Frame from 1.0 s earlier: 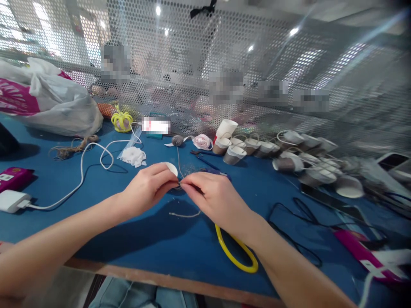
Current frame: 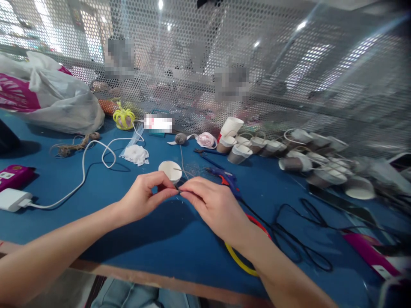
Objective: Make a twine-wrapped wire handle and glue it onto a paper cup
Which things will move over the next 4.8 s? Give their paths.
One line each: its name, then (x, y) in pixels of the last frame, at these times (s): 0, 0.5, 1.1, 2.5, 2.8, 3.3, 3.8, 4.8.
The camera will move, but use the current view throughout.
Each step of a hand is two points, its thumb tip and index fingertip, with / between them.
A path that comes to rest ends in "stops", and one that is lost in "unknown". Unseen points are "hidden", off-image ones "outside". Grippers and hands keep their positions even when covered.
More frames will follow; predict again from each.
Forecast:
twine-wrapped wire: (182, 181) (182, 184) (203, 197) (194, 196) (195, 190) (192, 197) (171, 172) (173, 185)
blue hot glue gun: (225, 179) (225, 179) (225, 179) (225, 179) (225, 179) (225, 179) (229, 180) (238, 197)
left hand: (176, 191)/(171, 194) (177, 197)/(172, 200) (178, 199)/(174, 202) (175, 184)/(175, 175) (187, 203)/(188, 195) (185, 202)/(190, 206) (172, 184)/(174, 185) (171, 190)/(170, 192)
right hand: (185, 191)/(180, 190) (184, 193)/(182, 200) (189, 183)/(188, 177) (204, 189)/(203, 192) (197, 193)/(196, 194) (200, 191)/(194, 191) (229, 188)/(229, 185) (217, 200)/(218, 212)

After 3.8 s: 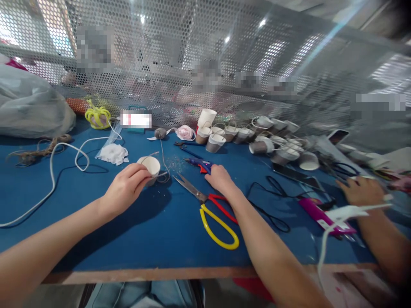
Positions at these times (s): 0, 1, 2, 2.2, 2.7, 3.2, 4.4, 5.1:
twine-wrapped wire: (148, 166) (148, 179) stops
blue hot glue gun: (207, 168) (208, 180) (208, 182) (208, 181) (209, 184) (207, 182) (210, 181) (208, 184)
left hand: (149, 178)/(152, 178) (146, 184)/(145, 186) stops
right hand: (207, 175)/(207, 172) (190, 186)/(192, 197) (191, 193)/(194, 204) (192, 193)/(194, 203) (195, 195)/(186, 192) (199, 192)/(185, 193) (194, 195)/(189, 196) (194, 192)/(187, 195)

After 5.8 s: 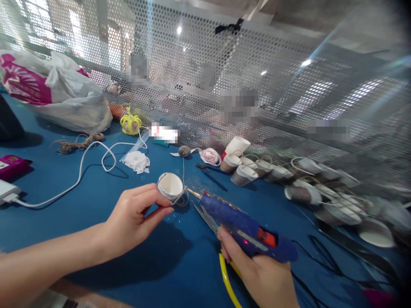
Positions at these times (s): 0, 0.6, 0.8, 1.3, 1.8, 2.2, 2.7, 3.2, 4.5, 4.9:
twine-wrapped wire: (171, 205) (162, 196) (161, 200) (162, 201) (161, 200) (162, 202) (161, 201) (163, 203) (160, 213) (161, 211)
blue hot glue gun: (246, 228) (256, 224) (248, 225) (245, 225) (243, 228) (249, 226) (244, 230) (247, 223) (248, 223) (243, 227)
left hand: (168, 208)/(169, 211) (159, 180)/(153, 186) (158, 184)/(156, 188) (160, 185)/(156, 188) (159, 185)/(156, 187) (160, 185)/(156, 189) (159, 184)/(155, 188) (162, 186)/(156, 191) (173, 200)/(162, 205) (173, 201)/(163, 206)
right hand: (221, 235)/(215, 241) (228, 224)/(223, 233) (223, 226)/(223, 254) (221, 226)/(225, 260) (219, 229)/(225, 262) (222, 227)/(225, 259) (220, 231)/(226, 263) (222, 224)/(224, 255) (223, 227)/(227, 253) (220, 232)/(228, 262)

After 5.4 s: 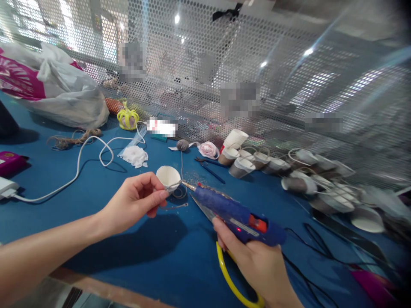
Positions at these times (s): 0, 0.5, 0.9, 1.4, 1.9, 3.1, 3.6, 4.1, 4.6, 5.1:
twine-wrapped wire: (159, 200) (159, 199) (159, 201) (159, 206) (160, 162) (178, 156) (179, 153) (179, 158) (176, 160) (174, 161)
blue hot glue gun: (237, 215) (239, 211) (241, 206) (241, 205) (244, 180) hidden hidden hidden hidden (227, 186)
left hand: (170, 192)/(161, 197) (172, 192)/(161, 197) (168, 185)/(158, 191) (169, 187)/(159, 193) (164, 165)/(157, 169) (169, 147)/(172, 155) (172, 153)/(172, 152) (172, 158)/(172, 159) (169, 159)/(169, 161) (168, 161)/(167, 163)
right hand: (216, 225)/(212, 234) (217, 216)/(225, 244) (220, 211)/(212, 223) (218, 211)/(214, 226) (238, 182)/(240, 192) (184, 162)/(184, 166) (181, 164)/(184, 167) (179, 168)/(183, 171) (177, 169)/(179, 172) (175, 171)/(180, 175)

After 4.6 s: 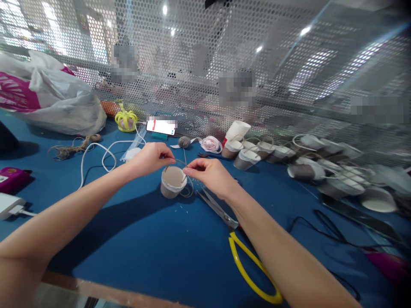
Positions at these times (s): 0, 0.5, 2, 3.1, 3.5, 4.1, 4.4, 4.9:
twine-wrapped wire: (180, 160) (179, 162) (178, 165) (184, 167) (199, 180) (207, 192) stops
twine-wrapped paper cup: (173, 182) (173, 182) (173, 182) (178, 182) (182, 193) (184, 206) (184, 206) (187, 221)
left hand: (174, 160)/(173, 162) (172, 162)/(171, 164) (170, 163)/(169, 166) (179, 198)/(174, 170) (179, 214)/(182, 176) (178, 230)/(184, 184) (178, 230)/(184, 185) (171, 245)/(193, 205)
right hand: (183, 170)/(185, 172) (181, 172)/(185, 175) (183, 173)/(186, 177) (189, 178)/(192, 182) (202, 197)/(203, 199) (201, 223)/(197, 220) (200, 223)/(197, 224) (198, 200)/(193, 187)

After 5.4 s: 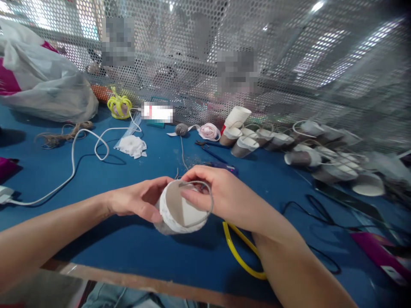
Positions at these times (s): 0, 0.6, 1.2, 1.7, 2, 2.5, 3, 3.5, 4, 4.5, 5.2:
twine-wrapped wire: (209, 188) (202, 189) (199, 201) (198, 203) (198, 202) (196, 202) (194, 202) (186, 195) (185, 195) (188, 196) (189, 198)
twine-wrapped paper cup: (182, 208) (181, 201) (182, 203) (182, 205) (181, 205) (182, 206) (182, 205) (180, 198) (179, 197) (178, 197) (179, 201)
left hand: (160, 221)/(181, 193) (171, 230)/(179, 179) (173, 222)/(174, 220) (172, 222)/(173, 220) (170, 219)/(173, 223) (171, 220)/(171, 225) (175, 225)/(172, 225) (176, 223)/(169, 218) (176, 221)/(168, 216) (176, 221)/(169, 217) (176, 224)/(170, 222)
right hand: (185, 190)/(181, 189) (184, 183)/(184, 186) (189, 186)/(188, 188) (189, 187)/(188, 190) (190, 186)/(188, 190) (190, 187)/(189, 190) (190, 188)/(188, 192) (192, 187)/(189, 181) (201, 167)/(206, 182) (186, 189)/(185, 181) (187, 185)/(188, 191)

